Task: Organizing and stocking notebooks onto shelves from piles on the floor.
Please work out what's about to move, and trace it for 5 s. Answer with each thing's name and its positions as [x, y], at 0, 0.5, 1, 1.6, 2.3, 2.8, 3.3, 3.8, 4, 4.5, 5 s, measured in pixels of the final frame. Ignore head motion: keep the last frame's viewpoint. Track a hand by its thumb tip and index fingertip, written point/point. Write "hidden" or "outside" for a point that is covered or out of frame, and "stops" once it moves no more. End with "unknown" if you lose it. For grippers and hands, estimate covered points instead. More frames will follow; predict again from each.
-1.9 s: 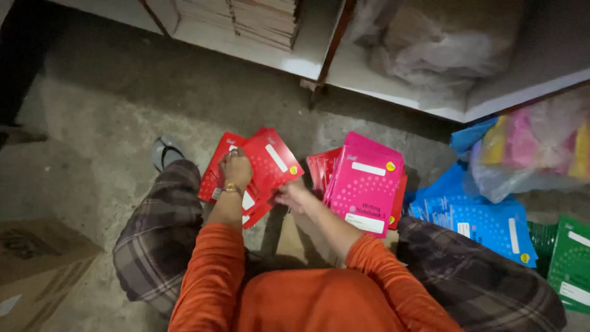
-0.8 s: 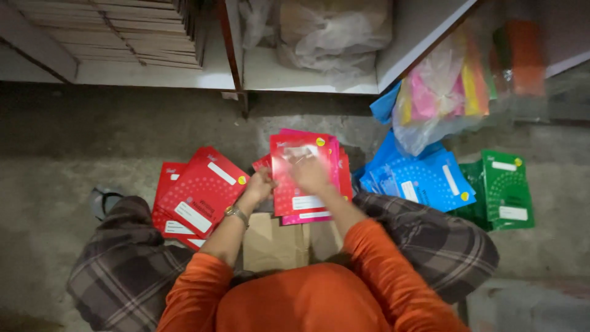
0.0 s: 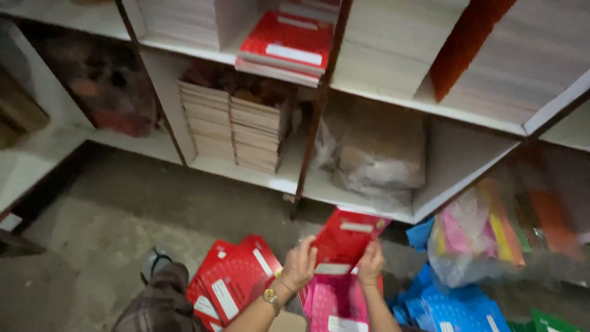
red writing notebook: [344, 243] [253, 72] [293, 40] hidden hidden hidden hidden [311, 70] [311, 70] [311, 70] hidden
red writing notebook: [242, 279] [242, 279] [242, 279] [249, 269] [249, 283] [335, 287] [337, 292] [343, 262] [313, 218] [267, 52] [283, 59]
left hand: [315, 251]/[314, 239] [223, 118]/[191, 89] [240, 78]/[238, 42] [230, 258]/[227, 257] [238, 268]/[243, 263] [312, 293]/[310, 286] [306, 297]/[305, 288] [308, 267]/[309, 255] [274, 228]/[276, 215] [218, 80]/[203, 50] [235, 81]/[238, 55]
right hand: [370, 244]/[372, 236] [296, 112]/[292, 106] [320, 64]/[310, 75] [268, 292]/[267, 293] [267, 300]/[262, 300] [324, 266]/[323, 267] [317, 278]/[318, 270] [382, 281]/[376, 269] [339, 256]/[353, 229] [302, 67]/[307, 54] [315, 89]/[322, 79]

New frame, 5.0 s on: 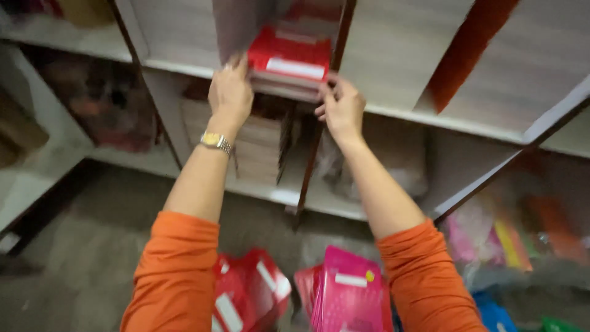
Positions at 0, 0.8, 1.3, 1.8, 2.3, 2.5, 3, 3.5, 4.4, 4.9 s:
red writing notebook: [290, 55] hidden hidden hidden hidden hidden hidden [290, 43] hidden hidden
red writing notebook: [247, 290] [250, 288] [248, 290] [271, 253] [340, 278] [339, 280] [331, 261] [313, 198] [265, 58] hidden
left hand: [242, 79]/[245, 54] [231, 284]/[228, 271] [231, 291]/[224, 282] [257, 237]/[256, 232] [310, 281]/[301, 277] [311, 284]/[309, 280] [305, 266]/[304, 261] [271, 205]/[270, 196] [244, 66]/[224, 53] [219, 204]/[217, 201]
right hand: [322, 84]/[328, 74] [269, 306]/[266, 300] [266, 305]/[262, 297] [285, 280]/[280, 277] [321, 260]/[317, 255] [323, 264]/[322, 250] [328, 270]/[330, 252] [347, 240]/[344, 213] [316, 117]/[318, 107] outside

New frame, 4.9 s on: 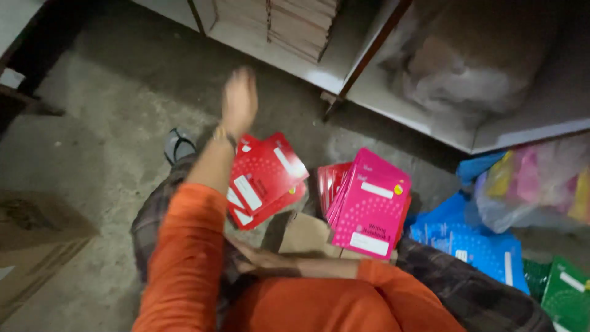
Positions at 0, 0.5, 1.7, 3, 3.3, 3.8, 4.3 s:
red writing notebook: [265, 175] [277, 172] [358, 187] outside outside hidden hidden
left hand: [251, 77]/[249, 73] [260, 157]/[258, 155] [330, 189]/[330, 188] outside outside outside [255, 174]/[252, 163]
right hand: [240, 269]/[230, 236] [282, 197]/[278, 190] [348, 172]/[349, 161] outside outside outside [273, 234]/[265, 213]

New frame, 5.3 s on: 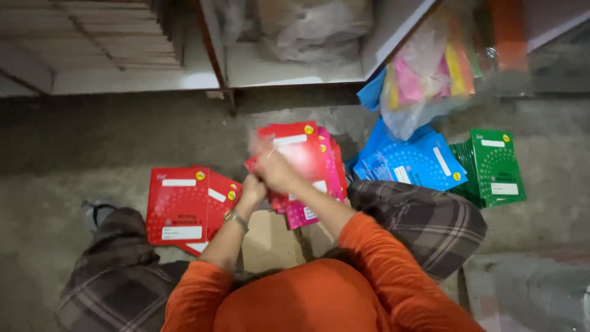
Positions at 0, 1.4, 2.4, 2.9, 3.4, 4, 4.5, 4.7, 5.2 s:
red writing notebook: [293, 163] [88, 9] hidden hidden hidden hidden hidden hidden outside
red writing notebook: [179, 205] [179, 205] [179, 205] [184, 215] [195, 167] [297, 177] [293, 170] [281, 164] [226, 119]
left hand: [268, 178]/[267, 171] [127, 105]/[40, 58] [106, 34]/[103, 23] [180, 206]/[171, 202] [184, 156]/[182, 146] [275, 190]/[274, 183] [271, 184]/[269, 174] [262, 180]/[260, 173] [182, 129]/[172, 110]
right hand: [267, 163]/[262, 150] [230, 94]/[223, 64] [216, 12]/[219, 11] [213, 241]/[205, 235] [222, 192]/[217, 189] [272, 178]/[268, 162] [273, 181]/[273, 163] [288, 183]/[289, 162] [273, 135]/[285, 100]

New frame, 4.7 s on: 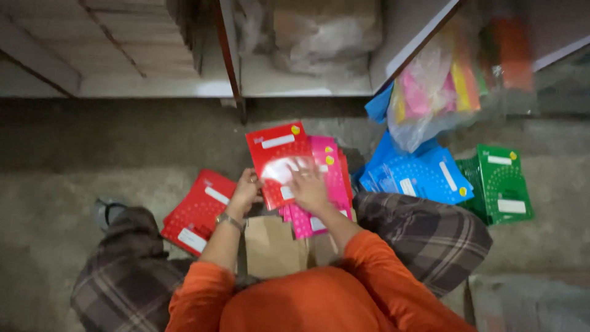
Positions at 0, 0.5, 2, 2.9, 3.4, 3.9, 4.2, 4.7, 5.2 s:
red writing notebook: [282, 165] [244, 110] hidden hidden hidden hidden hidden outside hidden
red writing notebook: [203, 213] [203, 213] [203, 213] [223, 172] [286, 183] [285, 189] [274, 175] [200, 110] outside
left hand: [263, 182]/[260, 174] [187, 127]/[179, 108] [176, 150]/[171, 132] [208, 166]/[207, 157] [268, 191]/[268, 184] [264, 197]/[261, 183] [254, 185]/[252, 174] [163, 143]/[153, 120] outside
right hand: [288, 184]/[289, 164] [275, 134]/[287, 100] [230, 179]/[234, 178] [251, 167]/[249, 170] [279, 168]/[277, 151] [292, 171]/[295, 163] [295, 184]/[294, 172] [272, 138]/[279, 107] outside

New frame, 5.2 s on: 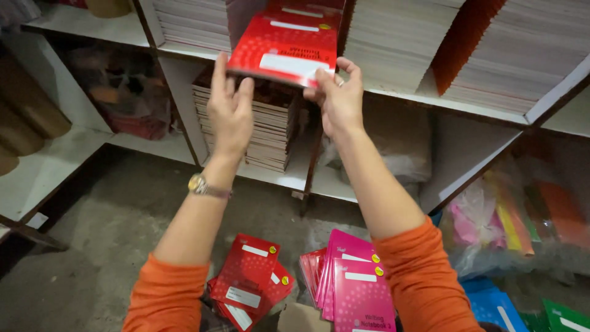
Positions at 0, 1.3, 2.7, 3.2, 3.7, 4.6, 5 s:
red writing notebook: [285, 49] hidden hidden hidden hidden [290, 32] hidden
red writing notebook: [247, 272] [247, 272] [296, 235] [338, 277] [336, 272] [291, 177] [261, 47]
right hand: [320, 70]/[336, 60] [232, 294]/[234, 275] [365, 216]/[360, 214] [308, 273]/[306, 258] [303, 279]/[303, 260] [322, 218]/[324, 203] [302, 74]/[296, 73]

